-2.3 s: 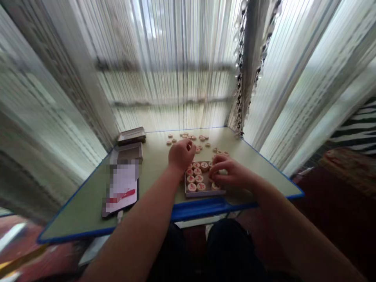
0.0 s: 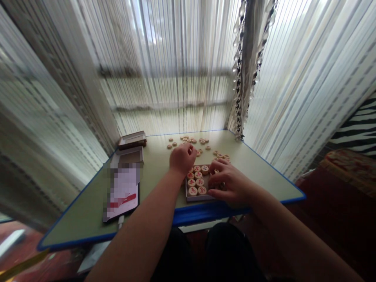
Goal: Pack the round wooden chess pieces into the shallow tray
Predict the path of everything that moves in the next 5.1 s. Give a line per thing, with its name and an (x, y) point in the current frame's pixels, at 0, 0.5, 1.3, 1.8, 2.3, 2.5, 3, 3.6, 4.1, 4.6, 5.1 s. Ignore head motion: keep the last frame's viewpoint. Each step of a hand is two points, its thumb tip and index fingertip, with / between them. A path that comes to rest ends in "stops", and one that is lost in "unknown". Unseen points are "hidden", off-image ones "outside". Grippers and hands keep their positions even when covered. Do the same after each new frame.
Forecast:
left hand: (194, 148)/(193, 152) (193, 148)/(193, 152) (194, 148)/(194, 151) (193, 148)/(192, 151) (193, 148)/(193, 151) (194, 148)/(193, 151) (194, 148)/(193, 151) (193, 148)/(192, 151) (193, 151)/(191, 154) (192, 149)/(191, 153) (182, 147)/(182, 151)
right hand: (210, 194)/(212, 191) (208, 193)/(207, 187) (209, 197)/(208, 197) (210, 192)/(211, 193) (206, 192)/(204, 192) (205, 193)/(205, 192) (206, 185)/(203, 184) (208, 186)/(204, 182) (227, 160)/(225, 150) (225, 150)/(222, 149) (221, 153)/(217, 152)

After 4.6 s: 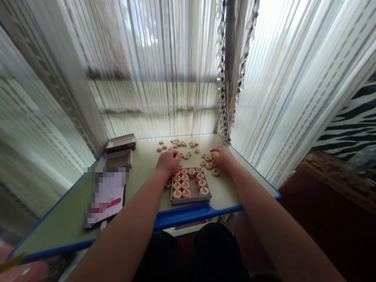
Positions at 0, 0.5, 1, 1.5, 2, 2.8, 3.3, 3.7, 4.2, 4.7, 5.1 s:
round wooden chess piece: hidden hidden hidden hidden hidden (191, 155) (193, 163) (192, 175) (192, 180) stops
left hand: (179, 152)/(179, 155) (169, 150)/(170, 153) (176, 158)/(178, 158) (177, 158)/(177, 156) (180, 158)/(176, 157) (192, 157)/(191, 149) (184, 150)/(186, 144) (179, 149)/(182, 147) (177, 144)/(180, 146) (177, 143)/(180, 148) (180, 146)/(181, 149)
right hand: (211, 152)/(209, 152) (208, 155)/(205, 154) (206, 157)/(204, 157) (205, 158)/(203, 157) unknown

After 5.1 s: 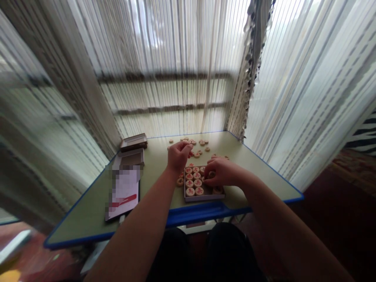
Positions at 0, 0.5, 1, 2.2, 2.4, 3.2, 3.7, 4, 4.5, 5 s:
round wooden chess piece: hidden hidden hidden hidden hidden (221, 160) (221, 160) (220, 164) (220, 162) (204, 170)
left hand: (192, 145)/(193, 148) (191, 145)/(192, 149) (190, 145)/(191, 148) (191, 146)/(194, 148) (189, 149)/(192, 148) (187, 152)/(192, 149) stops
right hand: (206, 182)/(206, 180) (206, 180)/(205, 178) (206, 171)/(206, 172) (205, 181)/(205, 179) (209, 170)/(208, 169) (222, 163)/(221, 161) (225, 161)/(220, 159) (218, 166)/(220, 165) (220, 164)/(220, 162) (205, 175)/(204, 170)

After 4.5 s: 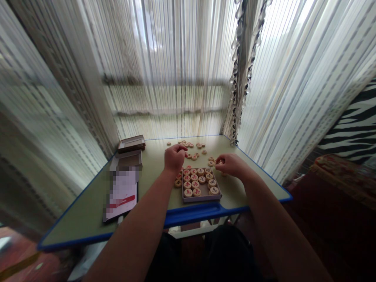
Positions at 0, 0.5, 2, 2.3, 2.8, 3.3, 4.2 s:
round wooden chess piece: (217, 164) (202, 172) (201, 175) (201, 175) stops
round wooden chess piece: (224, 172) (224, 172) (224, 172) (224, 172) (224, 172) (227, 177) (206, 191)
right hand: (217, 166)/(216, 164) (203, 176)/(202, 172) (204, 183)/(197, 172) (204, 183)/(198, 172) (226, 171)/(224, 165) (227, 178)/(225, 176) (207, 196)/(205, 192)

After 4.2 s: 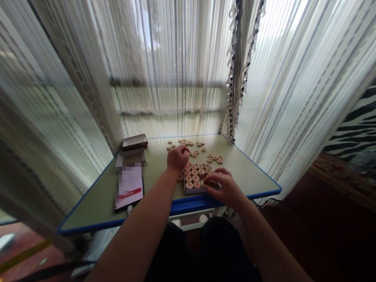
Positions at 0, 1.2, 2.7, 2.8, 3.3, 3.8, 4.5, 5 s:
left hand: (184, 152)/(189, 152) (184, 151)/(189, 152) (185, 152)/(189, 153) (186, 152)/(190, 153) (186, 152)/(190, 153) (186, 152)/(190, 153) (188, 153)/(192, 154) (206, 175)/(205, 177)
right hand: (206, 187)/(204, 184) (209, 192)/(203, 189) (213, 183)/(210, 182) (213, 183)/(210, 182) (216, 174)/(213, 176) (203, 177)/(207, 180) (203, 174)/(207, 176) (210, 176)/(209, 176)

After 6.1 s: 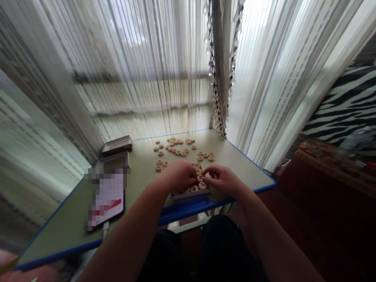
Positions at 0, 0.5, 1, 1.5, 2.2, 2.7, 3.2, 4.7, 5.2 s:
round wooden chess piece: (211, 159) (211, 159) (211, 159) (211, 159) (211, 159) (212, 160) (213, 161) (193, 182) (193, 182)
left hand: (195, 180)/(195, 181) (193, 180)/(195, 182) (194, 178)/(195, 180) (196, 173)/(196, 175) (171, 146)/(169, 145) (171, 146)/(170, 148) (172, 148)/(172, 151) (181, 151)/(180, 157) (179, 149)/(178, 156)
right hand: (205, 178)/(203, 177) (205, 181)/(204, 179) (206, 187)/(203, 187) (205, 184)/(204, 184) (215, 154)/(214, 144) (213, 155)/(210, 154) (218, 153)/(213, 151) (193, 186)/(193, 181) (193, 188)/(193, 184)

